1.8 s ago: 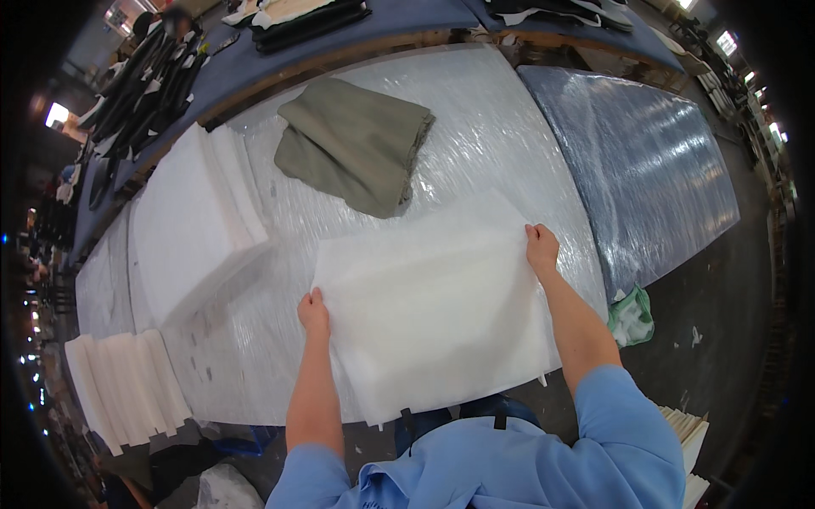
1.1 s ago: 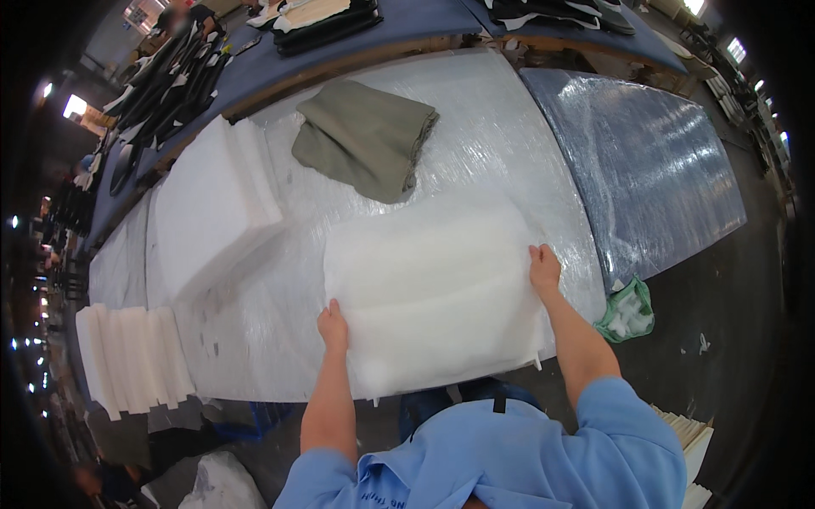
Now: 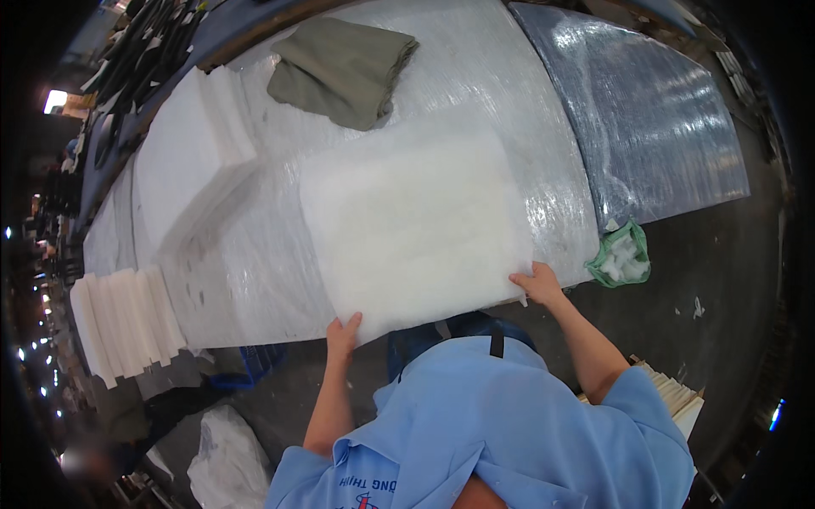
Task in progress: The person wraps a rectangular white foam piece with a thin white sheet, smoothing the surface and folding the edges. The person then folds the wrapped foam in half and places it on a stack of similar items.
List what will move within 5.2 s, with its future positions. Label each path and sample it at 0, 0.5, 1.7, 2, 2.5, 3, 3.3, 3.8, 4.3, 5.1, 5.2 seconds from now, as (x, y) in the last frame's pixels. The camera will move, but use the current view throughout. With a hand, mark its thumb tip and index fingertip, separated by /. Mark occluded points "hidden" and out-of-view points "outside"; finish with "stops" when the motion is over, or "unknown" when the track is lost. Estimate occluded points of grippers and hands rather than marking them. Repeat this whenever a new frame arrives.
left hand: (351, 306)/(352, 306) (356, 326)/(357, 331) (327, 260)/(332, 266) (340, 286)/(346, 294) (344, 299)/(348, 297) (332, 291)/(336, 293) (348, 301)/(351, 300) (351, 322)/(354, 329) (338, 292)/(339, 296) (326, 239)/(326, 245) (337, 269)/(336, 272)
right hand: (517, 269)/(519, 263) (528, 282)/(528, 280) (520, 208)/(527, 222) (508, 241)/(517, 244) (494, 272)/(501, 268) (510, 263)/(521, 262) (505, 278)/(513, 268) (529, 277)/(529, 270) (515, 233)/(518, 233) (514, 213)/(518, 224) (516, 238)/(520, 244)

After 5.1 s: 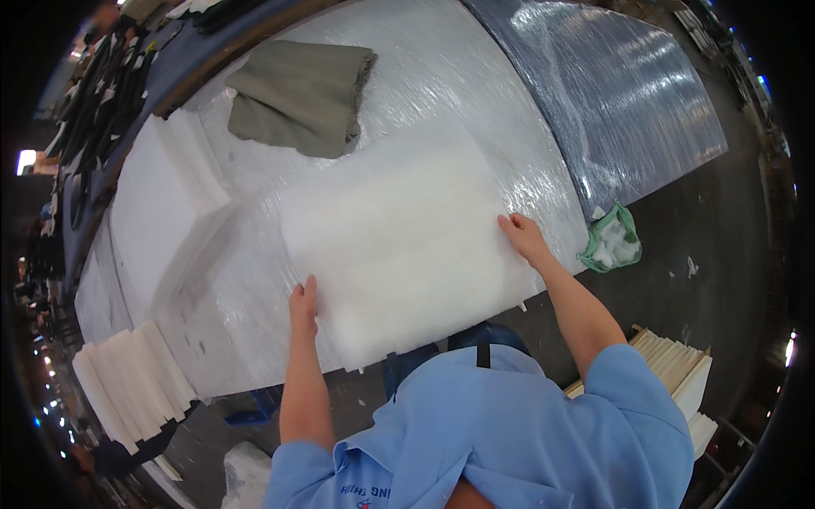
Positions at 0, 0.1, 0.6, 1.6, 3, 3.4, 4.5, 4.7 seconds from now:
white batting sheet over foam pad: (401, 247) (398, 250) (397, 249) (388, 217) (401, 251) (403, 254) (400, 245) (398, 236)
left hand: (313, 276)/(314, 281) (330, 305)/(329, 307) (314, 289)/(319, 294) (276, 202)/(279, 199) (334, 326)/(336, 328) (323, 301)/(329, 312) (314, 285)/(325, 289) (314, 283)/(321, 287)
right hand: (499, 219)/(505, 230) (504, 245)/(509, 250) (500, 212)/(500, 223) (473, 140)/(475, 140) (518, 250)/(525, 256) (515, 226)/(521, 235) (499, 222)/(504, 231) (495, 219)/(502, 228)

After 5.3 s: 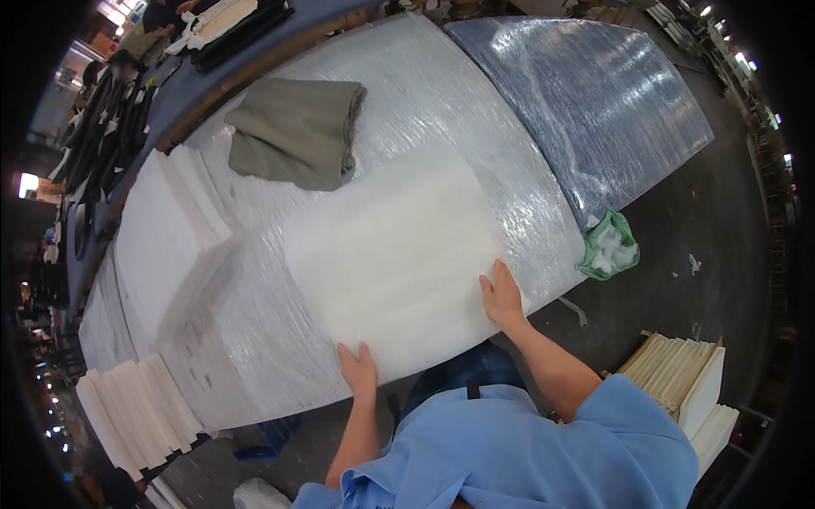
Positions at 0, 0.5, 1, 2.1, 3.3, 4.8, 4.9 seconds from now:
left hand: (359, 343)/(338, 341) (352, 335)/(352, 334) (366, 365)/(364, 367) (351, 346)/(356, 347) (299, 272)/(306, 279) (310, 281)/(326, 290) (308, 281)/(328, 289)
right hand: (484, 274)/(498, 257) (485, 244)/(493, 264) (507, 281)/(505, 291) (488, 260)/(501, 250) (480, 196)/(483, 204) (461, 204)/(476, 221) (462, 203)/(473, 225)

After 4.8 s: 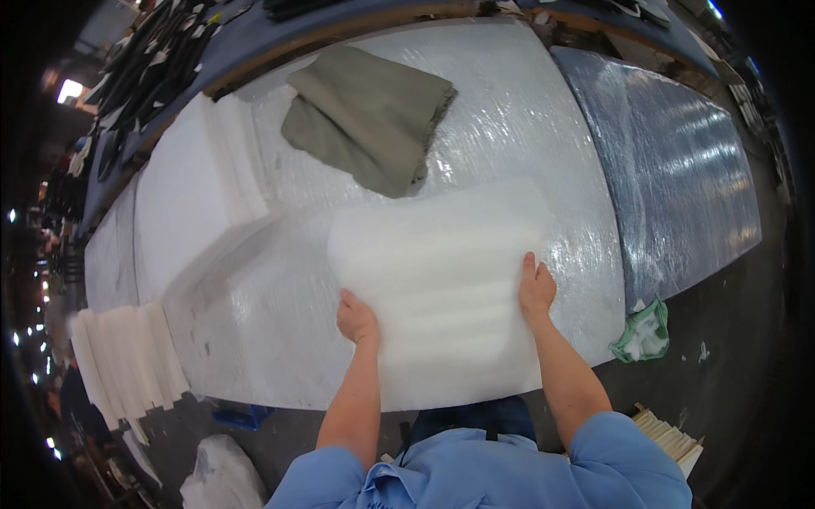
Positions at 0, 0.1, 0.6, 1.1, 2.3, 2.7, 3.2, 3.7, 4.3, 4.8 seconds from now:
left hand: (342, 288)/(357, 298) (341, 287)/(358, 298) (313, 265)/(332, 268) (335, 251)/(337, 260) (348, 258)/(349, 270) (341, 248)/(344, 268) (339, 286)/(346, 297) (338, 269)/(345, 270) (329, 284)/(325, 284) (356, 280)/(360, 288)
right hand: (525, 253)/(532, 270) (527, 252)/(528, 274) (551, 220)/(544, 234) (543, 218)/(541, 228) (522, 235)/(527, 249) (540, 217)/(524, 238) (530, 252)/(523, 267) (544, 264)/(543, 264) (533, 261)/(544, 259) (534, 262)/(547, 260)

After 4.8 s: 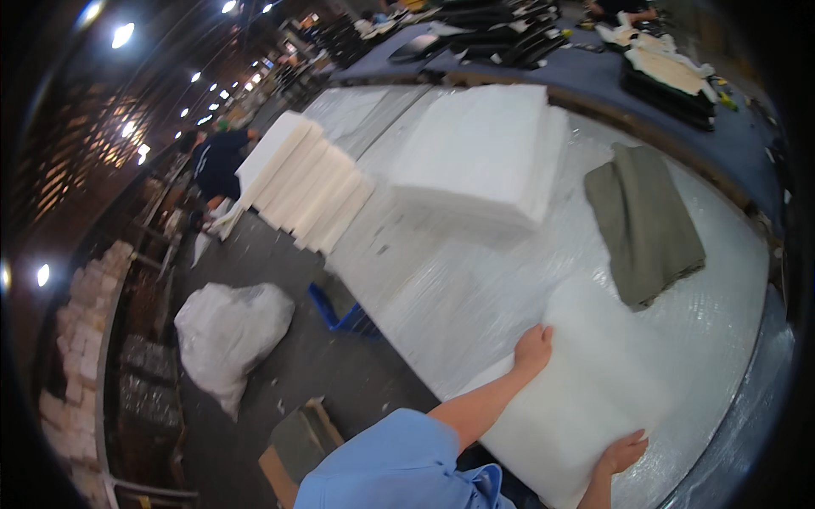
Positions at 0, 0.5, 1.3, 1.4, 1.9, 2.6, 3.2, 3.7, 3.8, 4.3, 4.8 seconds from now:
white batting sheet over foam pad: (576, 388) (576, 394) (577, 391) (578, 390) (577, 403) (576, 396) (586, 398) (579, 392) (583, 392) (572, 395) (571, 405)
left hand: (550, 326)/(542, 334) (538, 316)/(533, 334) (523, 317)/(528, 336) (524, 313)/(530, 332) (550, 296)/(548, 306) (564, 317)/(558, 318) (556, 303)/(547, 316) (539, 314)/(532, 327) (543, 323)/(534, 332) (500, 337)/(497, 345) (501, 360)/(501, 369)
right hand: (644, 428)/(647, 437) (647, 425)/(648, 434) (643, 428)/(646, 436) (644, 428)/(647, 436) (645, 431)/(646, 438) (649, 427)/(650, 436) (643, 430)/(647, 438) (641, 432)/(645, 438) (641, 430)/(645, 437) (648, 437)/(652, 441) (645, 437)/(626, 449)

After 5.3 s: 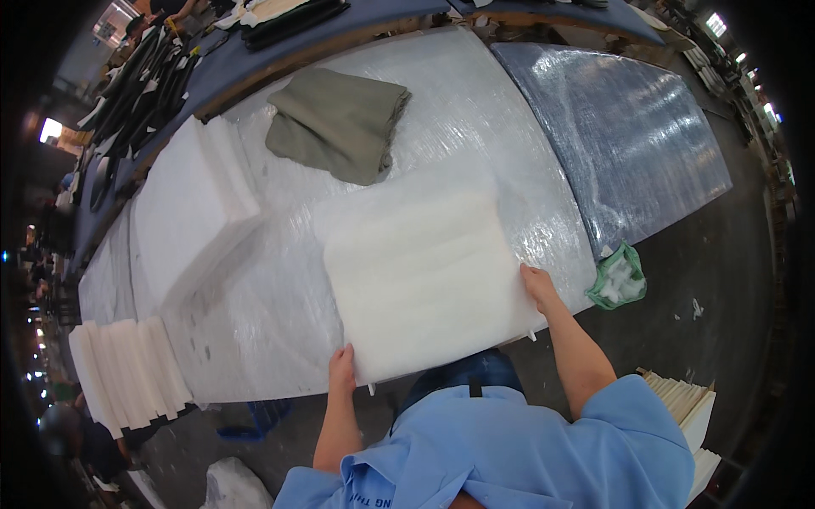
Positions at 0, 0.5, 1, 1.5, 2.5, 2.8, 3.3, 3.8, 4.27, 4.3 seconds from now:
left hand: (349, 338)/(357, 342) (349, 339)/(351, 342) (366, 342)/(367, 347) (360, 330)/(360, 345) (366, 351)/(370, 357) (353, 356)/(362, 364) (346, 298)/(329, 291) (353, 236)/(335, 247) (334, 239)/(340, 254) (333, 241)/(341, 256)
right hand: (519, 262)/(516, 273) (517, 267)/(517, 273) (504, 273)/(511, 276) (525, 254)/(519, 271) (517, 287)/(517, 302) (535, 282)/(533, 297) (507, 240)/(512, 236) (450, 205)/(467, 194) (458, 190)/(470, 200) (461, 191)/(471, 201)

